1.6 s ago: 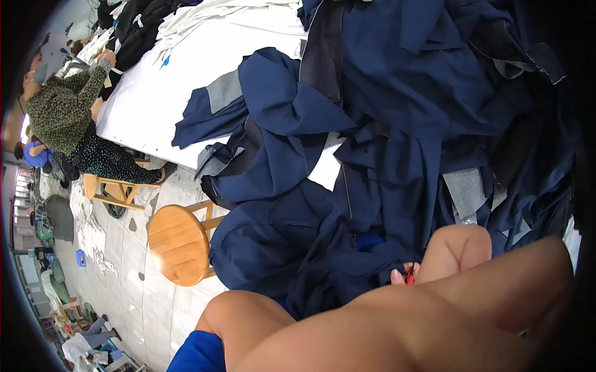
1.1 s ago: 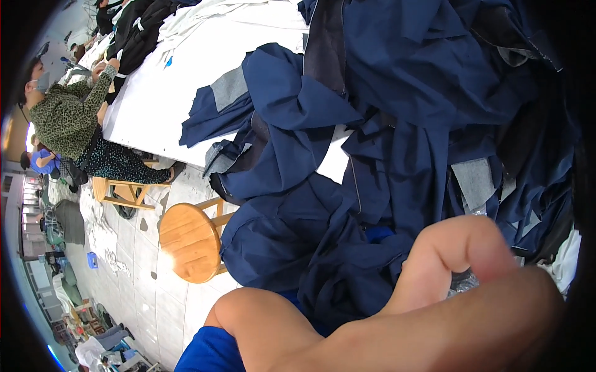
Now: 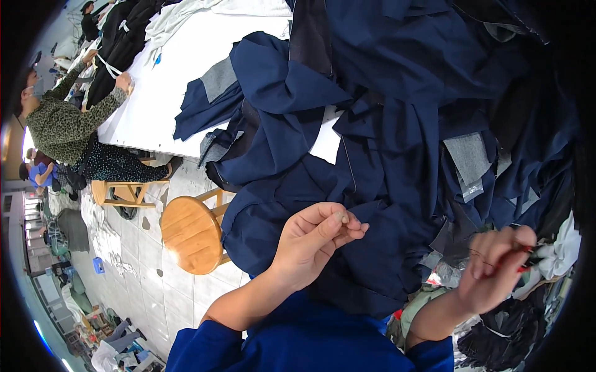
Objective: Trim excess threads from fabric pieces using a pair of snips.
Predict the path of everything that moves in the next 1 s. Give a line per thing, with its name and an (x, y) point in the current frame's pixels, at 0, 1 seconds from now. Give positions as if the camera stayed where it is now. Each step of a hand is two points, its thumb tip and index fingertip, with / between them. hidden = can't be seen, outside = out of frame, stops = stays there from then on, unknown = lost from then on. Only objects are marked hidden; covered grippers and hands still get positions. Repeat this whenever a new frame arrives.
red thread snips: (524, 259) (402, 256)
left hand: (332, 214)/(343, 219) (362, 238)/(369, 238)
right hand: (522, 254)/(513, 230) (376, 247)/(379, 241)

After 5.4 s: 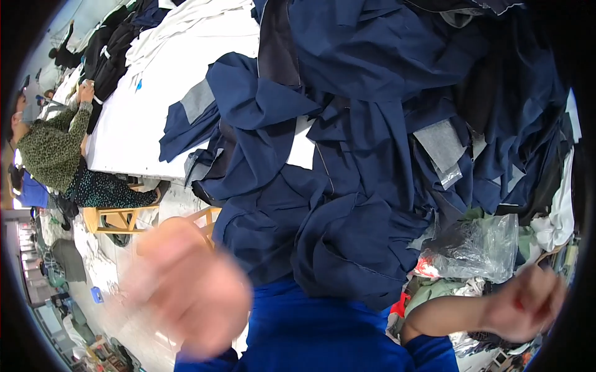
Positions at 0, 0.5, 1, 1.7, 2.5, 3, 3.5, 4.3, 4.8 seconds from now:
red thread snips: hidden (388, 259) (391, 259) (395, 258) (403, 263) (402, 264) (401, 264) (397, 260) (385, 270)
navy fabric garment piece: (317, 237) (323, 240) (321, 244) (324, 243) (327, 243) (324, 243) (323, 244) (319, 244) (316, 245)
left hand: (195, 327)/(177, 316) (333, 222)/(329, 218) (322, 248)/(303, 254) (354, 254)/(362, 242) (353, 252)/(362, 250) (355, 253)/(365, 252) (357, 254)/(365, 253) (361, 257)/(368, 252) (352, 249)/(363, 245)

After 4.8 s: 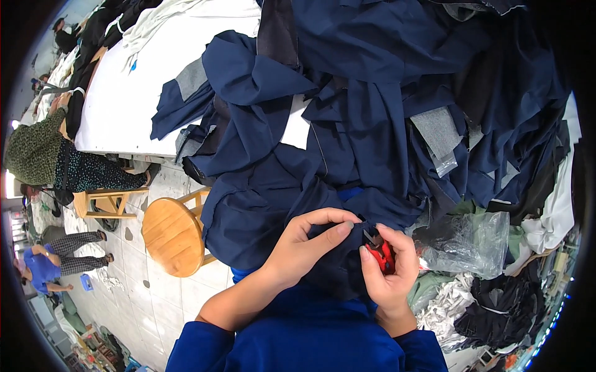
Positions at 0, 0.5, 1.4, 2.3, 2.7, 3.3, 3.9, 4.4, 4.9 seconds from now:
red thread snips: (379, 251) (379, 249) (377, 249) (376, 250) (376, 250) (397, 245) (398, 243) (395, 240) (385, 254)
left hand: (346, 228)/(356, 224) (346, 227)/(357, 224) (350, 236)/(352, 224) (349, 233)/(354, 224) (350, 236)/(355, 226) (351, 239)/(355, 230) (356, 251)/(359, 238) (358, 250)/(360, 242) (353, 241)/(355, 234)

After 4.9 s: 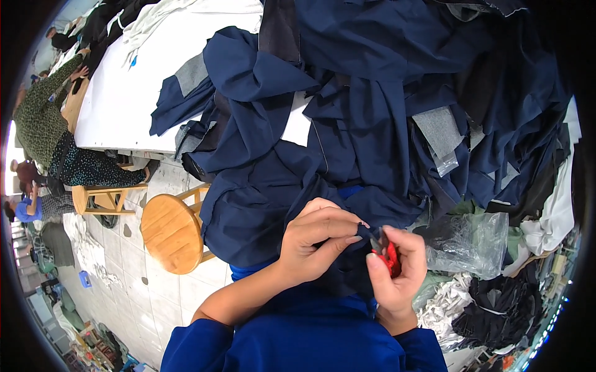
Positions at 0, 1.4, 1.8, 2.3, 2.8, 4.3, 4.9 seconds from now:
red thread snips: (386, 253) (384, 258) (385, 259) (385, 260) (397, 246) (383, 270) (377, 267)
left hand: (355, 239)/(357, 232) (354, 241)/(357, 233) (354, 243)/(360, 236) (352, 244)/(361, 242) (358, 255)/(368, 253) (345, 247)/(360, 257) (348, 249)/(362, 254)
right hand: (367, 255)/(386, 231) (366, 257)/(381, 233) (368, 259)/(381, 235) (366, 261)/(379, 237) (384, 249)/(396, 228) (364, 272)/(376, 250) (361, 268)/(370, 250)

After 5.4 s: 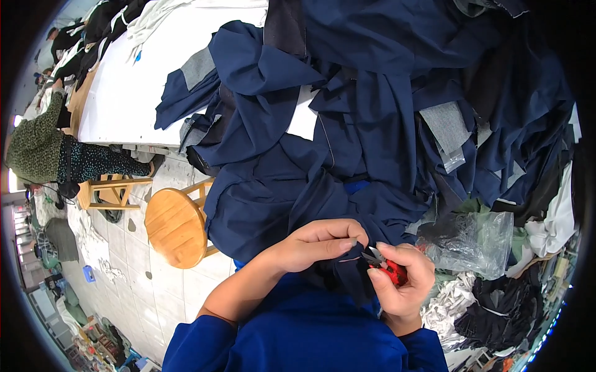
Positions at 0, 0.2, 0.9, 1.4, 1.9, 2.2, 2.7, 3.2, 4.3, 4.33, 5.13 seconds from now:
red thread snips: (387, 267) (392, 264) (385, 264) (384, 261) (387, 263) (390, 263) (404, 263) (407, 264) (402, 253) (402, 252) (404, 242)
left hand: (349, 244)/(364, 249) (349, 240)/(364, 248) (350, 236)/(365, 244) (356, 236)/(371, 245) (351, 234)/(367, 243) (352, 234)/(368, 244) (361, 247)/(371, 247) (363, 239)/(366, 240) (370, 249)/(371, 253) stops
right hand: (369, 268)/(382, 247) (372, 264)/(386, 243) (366, 266)/(380, 241) (368, 260)/(379, 243) (367, 264)/(382, 243) (369, 263)/(384, 242) (372, 251)/(382, 244) (376, 252)/(385, 251) (374, 246)/(382, 243) (375, 245)/(382, 243) (382, 238)/(377, 239)

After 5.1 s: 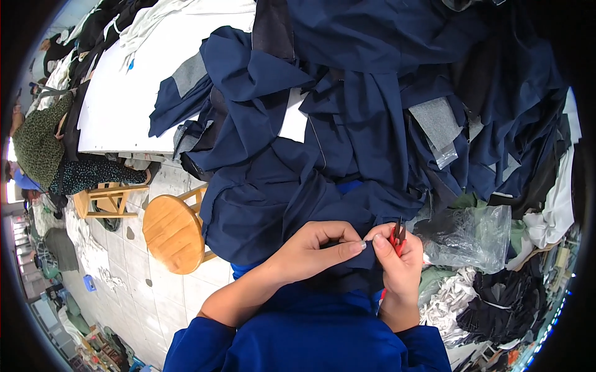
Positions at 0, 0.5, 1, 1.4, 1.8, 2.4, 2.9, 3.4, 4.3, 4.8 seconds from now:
red thread snips: (397, 239) (400, 259) (396, 245) (392, 262) (404, 261) (401, 259) (401, 257) (396, 248) (387, 285) (392, 264)
left hand: (361, 247)/(357, 256) (358, 243)/(361, 239) (356, 238)/(360, 232) (356, 263)/(363, 252) (340, 259)/(346, 261) (333, 248)/(342, 249) (328, 244)/(347, 245) (344, 246)/(356, 234) (357, 264)/(361, 259) (351, 248)/(353, 240)
right hand: (374, 236)/(370, 237) (374, 246)/(378, 236) (383, 248)/(394, 219) (367, 267)/(375, 244) (379, 256)/(384, 250) (377, 254)/(385, 247) (375, 248)/(385, 241) (371, 245)/(371, 238) (368, 262)/(374, 258) (367, 271)/(394, 244)

